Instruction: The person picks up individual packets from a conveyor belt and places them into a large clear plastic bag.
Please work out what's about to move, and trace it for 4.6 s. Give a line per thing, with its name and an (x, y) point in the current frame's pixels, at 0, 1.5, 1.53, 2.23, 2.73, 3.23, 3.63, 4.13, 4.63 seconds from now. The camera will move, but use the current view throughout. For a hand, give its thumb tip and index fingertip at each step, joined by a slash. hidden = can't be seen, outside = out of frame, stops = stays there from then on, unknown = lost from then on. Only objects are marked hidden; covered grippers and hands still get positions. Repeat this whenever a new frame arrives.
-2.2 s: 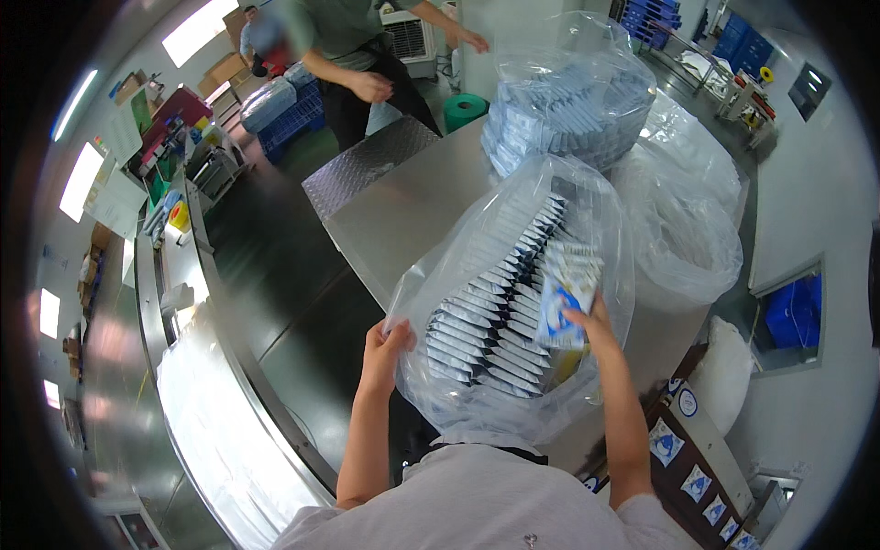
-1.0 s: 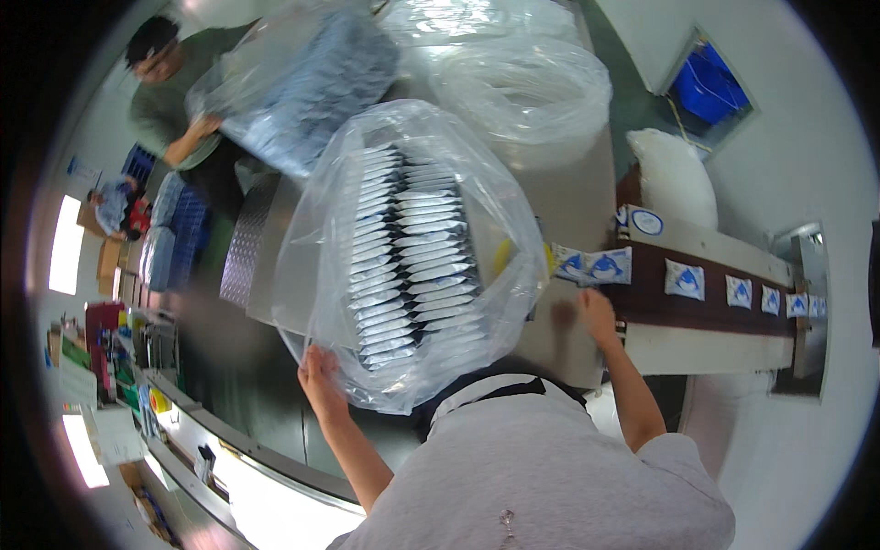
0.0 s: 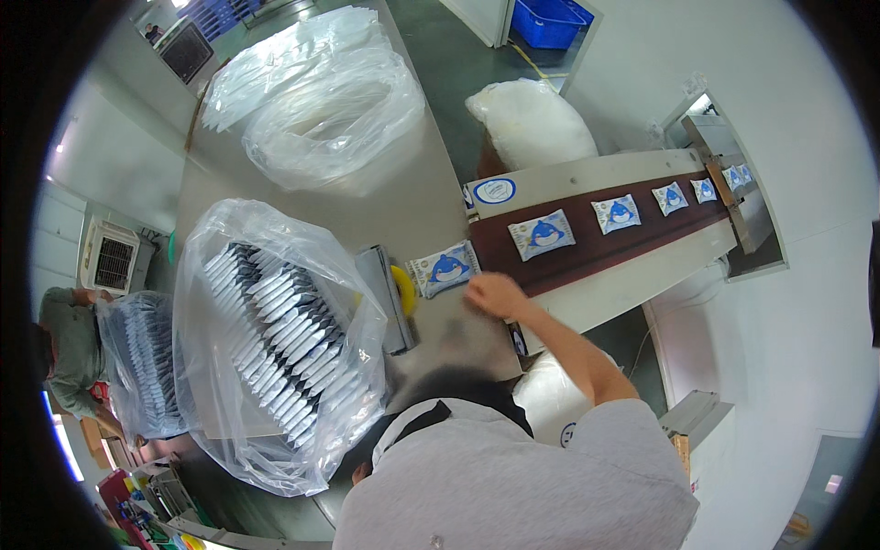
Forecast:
stack of blue and white packets: (445, 269) (466, 327) (461, 318) (272, 257) (257, 264) (268, 254) stops
left hand: (362, 457)/(366, 458) (393, 481)/(398, 480) (388, 478)/(392, 477) (395, 497)/(400, 495) (345, 479)/(348, 476) (383, 474)/(385, 474) (362, 452)/(366, 452) (367, 469)/(372, 469) (356, 471)/(363, 471)
right hand: (469, 293)/(476, 290) (478, 338)/(471, 296) (474, 331)/(469, 288) (282, 262)/(263, 227) (270, 261)/(272, 240) (468, 345)/(478, 342) (460, 345)/(466, 341) (598, 223)/(594, 207) (453, 278)/(441, 252)

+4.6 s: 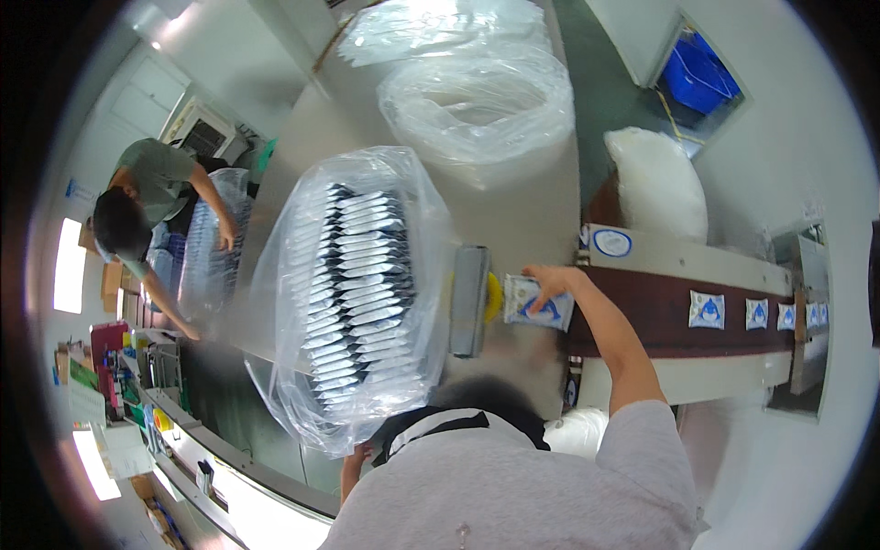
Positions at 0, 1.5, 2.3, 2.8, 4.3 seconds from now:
large clear plastic bag: (355, 296) (346, 252) (360, 258) (342, 286) (361, 301)
stack of blue and white packets: (538, 302) (357, 178) (357, 186) stops
stack of blue and white packets: hidden hidden (511, 299) (511, 299) (530, 326)
left hand: (357, 440)/(363, 442) (333, 114)/(341, 109) (321, 340)/(273, 287) (251, 413)/(258, 414) (287, 441)/(294, 439)
right hand: (537, 308)/(533, 278) (371, 192)/(360, 158) (341, 315)/(329, 276) (358, 406)/(351, 381) (550, 343)/(539, 302)

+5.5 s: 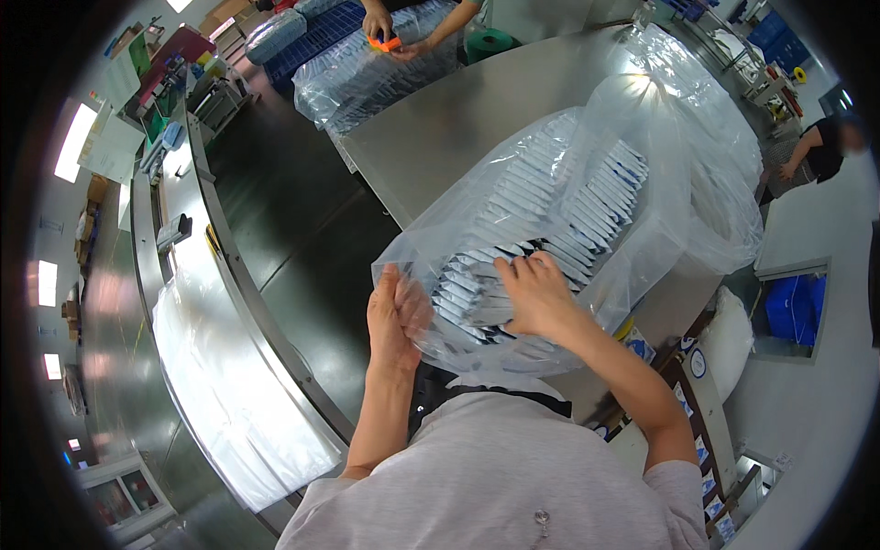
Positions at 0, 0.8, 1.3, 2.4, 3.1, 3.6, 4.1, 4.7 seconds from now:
large clear plastic bag: (536, 241) (553, 243) (564, 254) (572, 229) (536, 236) (521, 239) (566, 231) (564, 242)
stack of blue and white packets: (477, 289) (468, 309) (459, 312) (459, 312) (459, 312) (459, 312) hidden hidden
stack of blue and white packets: hidden (633, 354) (633, 354) (631, 357) (648, 352) (470, 273) stops
left hand: (385, 263)/(389, 304) (351, 249)/(365, 278) (389, 259)/(402, 229) (320, 197)/(329, 205) (371, 179)/(383, 196) (365, 176)/(371, 197) (321, 167)/(341, 178) (299, 188)/(247, 165)
right hand: (503, 320)/(496, 260) (518, 323)/(528, 302) (680, 401)/(688, 392) (631, 364)/(638, 338) (625, 399)/(644, 337) (513, 301)/(531, 264) (564, 399)/(570, 402) (556, 391)/(565, 397)

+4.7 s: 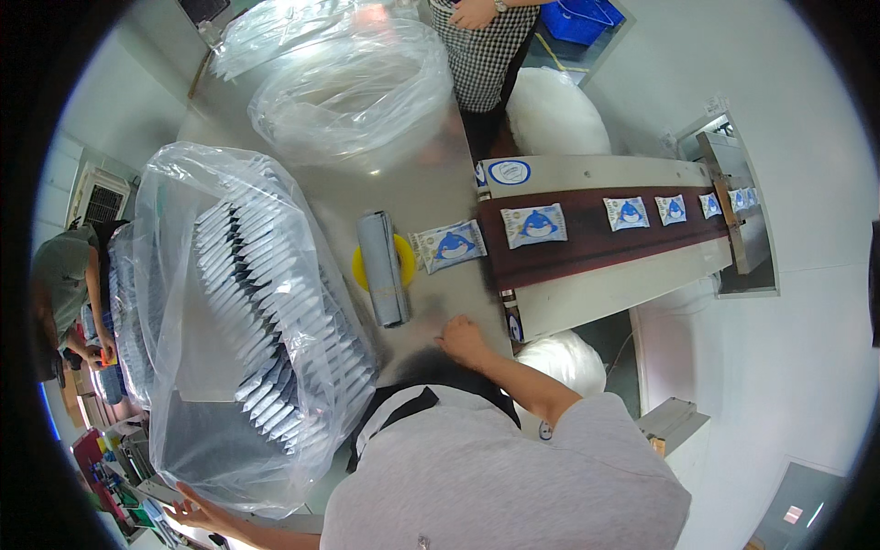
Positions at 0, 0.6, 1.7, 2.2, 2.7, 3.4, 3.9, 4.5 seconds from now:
large clear plastic bag: (250, 327) (247, 331) (260, 332) (267, 332) (265, 337) (254, 329) stops
stack of blue and white packets: (450, 246) (450, 246) (447, 285) (333, 316) (240, 369) (239, 355) stops
left hand: (175, 483)/(164, 497) (211, 474)/(182, 505) (240, 490)/(229, 484) (200, 466)/(218, 470) (192, 474)/(212, 478) (302, 458)/(302, 458) (352, 434)/(352, 434) (361, 436)/(361, 436)
right hand: (439, 338)/(452, 330) (608, 197)/(603, 187) (471, 293)/(455, 255) (375, 356)/(322, 293) (252, 356)/(237, 328) (460, 330)/(473, 322) (455, 333)/(470, 326) (616, 202)/(602, 190)

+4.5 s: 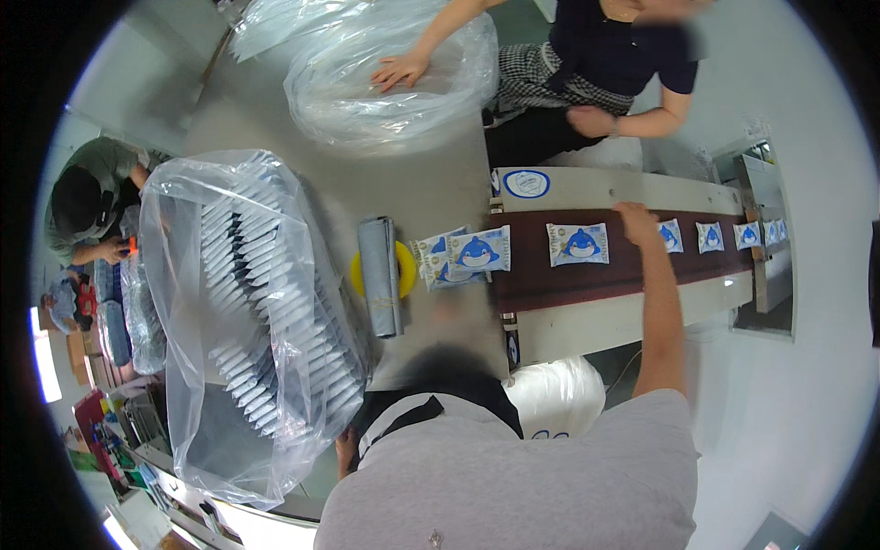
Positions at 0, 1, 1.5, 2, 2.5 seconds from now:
large clear plastic bag: (252, 323) (252, 323) (252, 323) (224, 327) (268, 300)
stack of blue and white packets: (455, 258) (457, 273) (443, 280) (207, 290) (203, 317)
left hand: (352, 428)/(353, 427) (456, 277)/(468, 280) (376, 395)/(350, 342) (115, 360)/(112, 349) (135, 431)/(132, 415)
right hand: (629, 224)/(616, 209) (474, 287)/(458, 249) (459, 312)/(441, 272) (233, 306)/(209, 258) (282, 268)/(278, 251)

